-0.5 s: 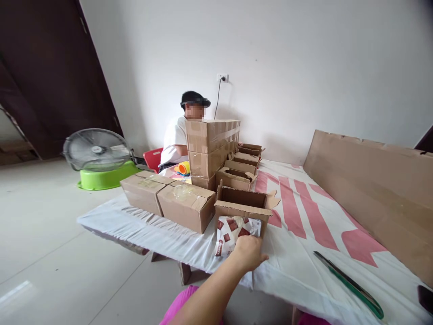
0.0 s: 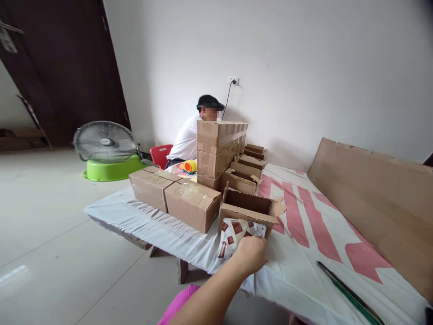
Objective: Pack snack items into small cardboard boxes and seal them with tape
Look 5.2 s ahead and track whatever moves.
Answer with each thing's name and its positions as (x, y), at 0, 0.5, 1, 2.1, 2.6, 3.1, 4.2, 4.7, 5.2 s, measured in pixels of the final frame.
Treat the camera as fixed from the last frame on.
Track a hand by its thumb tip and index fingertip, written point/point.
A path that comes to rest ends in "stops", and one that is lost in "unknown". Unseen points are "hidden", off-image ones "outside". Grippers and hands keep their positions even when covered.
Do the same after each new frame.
open cardboard box: (248, 215) (247, 211) (250, 203) (246, 187) (249, 180) stops
white and brown snack pouch: (240, 237) (249, 243) (253, 227) (241, 202) (241, 194) (240, 188) stops
small taped cardboard box: (193, 204) (193, 204) (193, 204) (193, 204) (193, 204) (193, 204) (255, 225) (270, 232) (270, 233)
small taped cardboard box: (154, 187) (154, 187) (154, 187) (154, 187) (154, 187) (154, 187) (154, 187) (164, 189) (191, 215)
left hand: (266, 258)/(264, 247) (246, 244)/(248, 215) (247, 227)/(250, 209) (235, 224)/(232, 212) (241, 229)/(236, 223) (242, 229)/(237, 223) (256, 243)/(262, 236) (168, 198)/(173, 182) (166, 220)/(185, 212)

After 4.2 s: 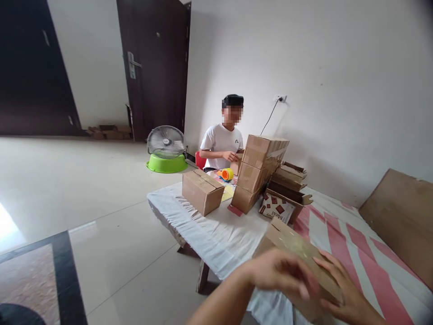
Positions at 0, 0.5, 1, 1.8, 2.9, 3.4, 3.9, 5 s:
small taped cardboard box: (298, 262) (317, 278) (317, 279) (357, 315) (352, 311) (355, 318) (346, 313) hidden
small taped cardboard box: (202, 191) (208, 192) (230, 226) (226, 222) stops
green utility knife: hidden hidden hidden outside (411, 319) outside hidden hidden
left hand: (313, 294)/(317, 285) (211, 202)/(217, 188) (211, 226)/(227, 222) (326, 315)/(336, 303) (326, 313)/(336, 301) (319, 302)/(322, 277) (309, 300)/(315, 301) (325, 319)/(316, 290)
right hand: (321, 296)/(315, 260) (345, 318)/(344, 283) outside/(350, 286) outside (370, 302)/(339, 281) outside outside unknown

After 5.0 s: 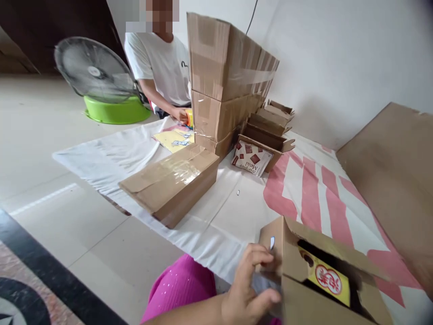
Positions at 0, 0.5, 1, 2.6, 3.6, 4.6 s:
small taped cardboard box: hidden hidden hidden hidden (352, 254) (340, 255)
yellow snack box: hidden hidden hidden hidden (318, 248) (311, 241)
small white and blue sticker: (272, 243) (272, 238) (333, 238) hidden hidden hidden
left hand: (278, 293)/(274, 258) (267, 248)/(269, 246) (307, 231)/(325, 235) unknown

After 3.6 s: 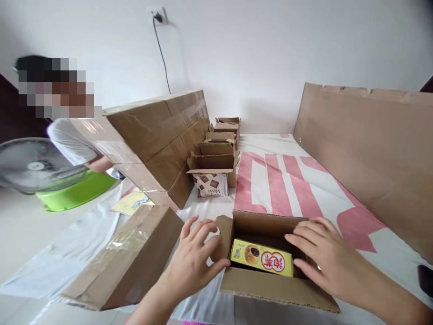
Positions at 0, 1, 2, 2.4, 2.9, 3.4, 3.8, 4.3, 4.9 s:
small taped cardboard box: (271, 260) (277, 256) (216, 211) (211, 211) (211, 211) (211, 211) (211, 208) stops
yellow snack box: (262, 258) (264, 250) (321, 206) (291, 248) (298, 195) (248, 261) (246, 247) stops
left hand: (229, 260)/(223, 249) (237, 252)/(235, 259) (191, 226)/(186, 219) (254, 270)/(246, 237) (285, 202)/(270, 183) (234, 285)/(231, 254) (201, 225)/(205, 221) (210, 213)/(212, 200) (210, 215)/(209, 205)
right hand: (296, 256)/(284, 240) (288, 253)/(283, 252) (347, 231)/(345, 205) (318, 255)/(314, 230) (324, 182)/(320, 174) (282, 276)/(275, 250) (270, 261)/(266, 246) (241, 227)/(235, 220) (233, 212)/(225, 207)

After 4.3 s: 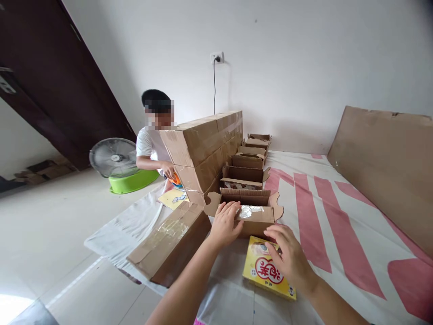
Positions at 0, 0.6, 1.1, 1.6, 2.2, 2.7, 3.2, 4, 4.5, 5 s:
small taped cardboard box: (248, 214) (245, 214) (246, 214) (245, 215) (243, 215) (243, 216) (243, 216) (246, 215) (246, 216) (239, 209)
green utility knife: hidden hidden hidden hidden (280, 224) (262, 216) (276, 231) (290, 240) (284, 239) (258, 215)
scrap of clear tape: (249, 212) (249, 212) (249, 212) (249, 212) (249, 212) (249, 212) (249, 212) (235, 205) (233, 206) (232, 212)
left hand: (239, 221)/(243, 208) (239, 222)/(240, 212) (239, 223)/(239, 213) (238, 223)/(235, 222) (241, 225)/(235, 226) (241, 227)/(236, 227) (253, 230)/(244, 220) (226, 200)/(228, 203) stops
right hand: (270, 242)/(265, 233) (261, 225)/(255, 218) unknown

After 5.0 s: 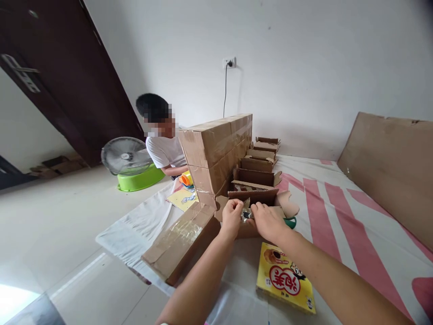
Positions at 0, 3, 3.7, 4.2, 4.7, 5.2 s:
small taped cardboard box: (254, 213) (268, 214) (285, 224) (277, 225) (279, 238) (278, 237)
green utility knife: (274, 219) (354, 317) (283, 226) (345, 231) (322, 255) (310, 269)
scrap of clear tape: (246, 215) (251, 206) (275, 228) (325, 229) (305, 248) (295, 261)
left hand: (242, 202)/(241, 204) (244, 196)/(246, 197) (269, 222)/(270, 223) (261, 243)/(262, 243) (280, 249)/(276, 244) (264, 231)/(265, 232)
right hand: (250, 218)/(254, 214) (336, 307)/(330, 290) (282, 228)/(277, 227) (334, 211)/(327, 211) (308, 248)/(307, 249) (297, 261)/(295, 254)

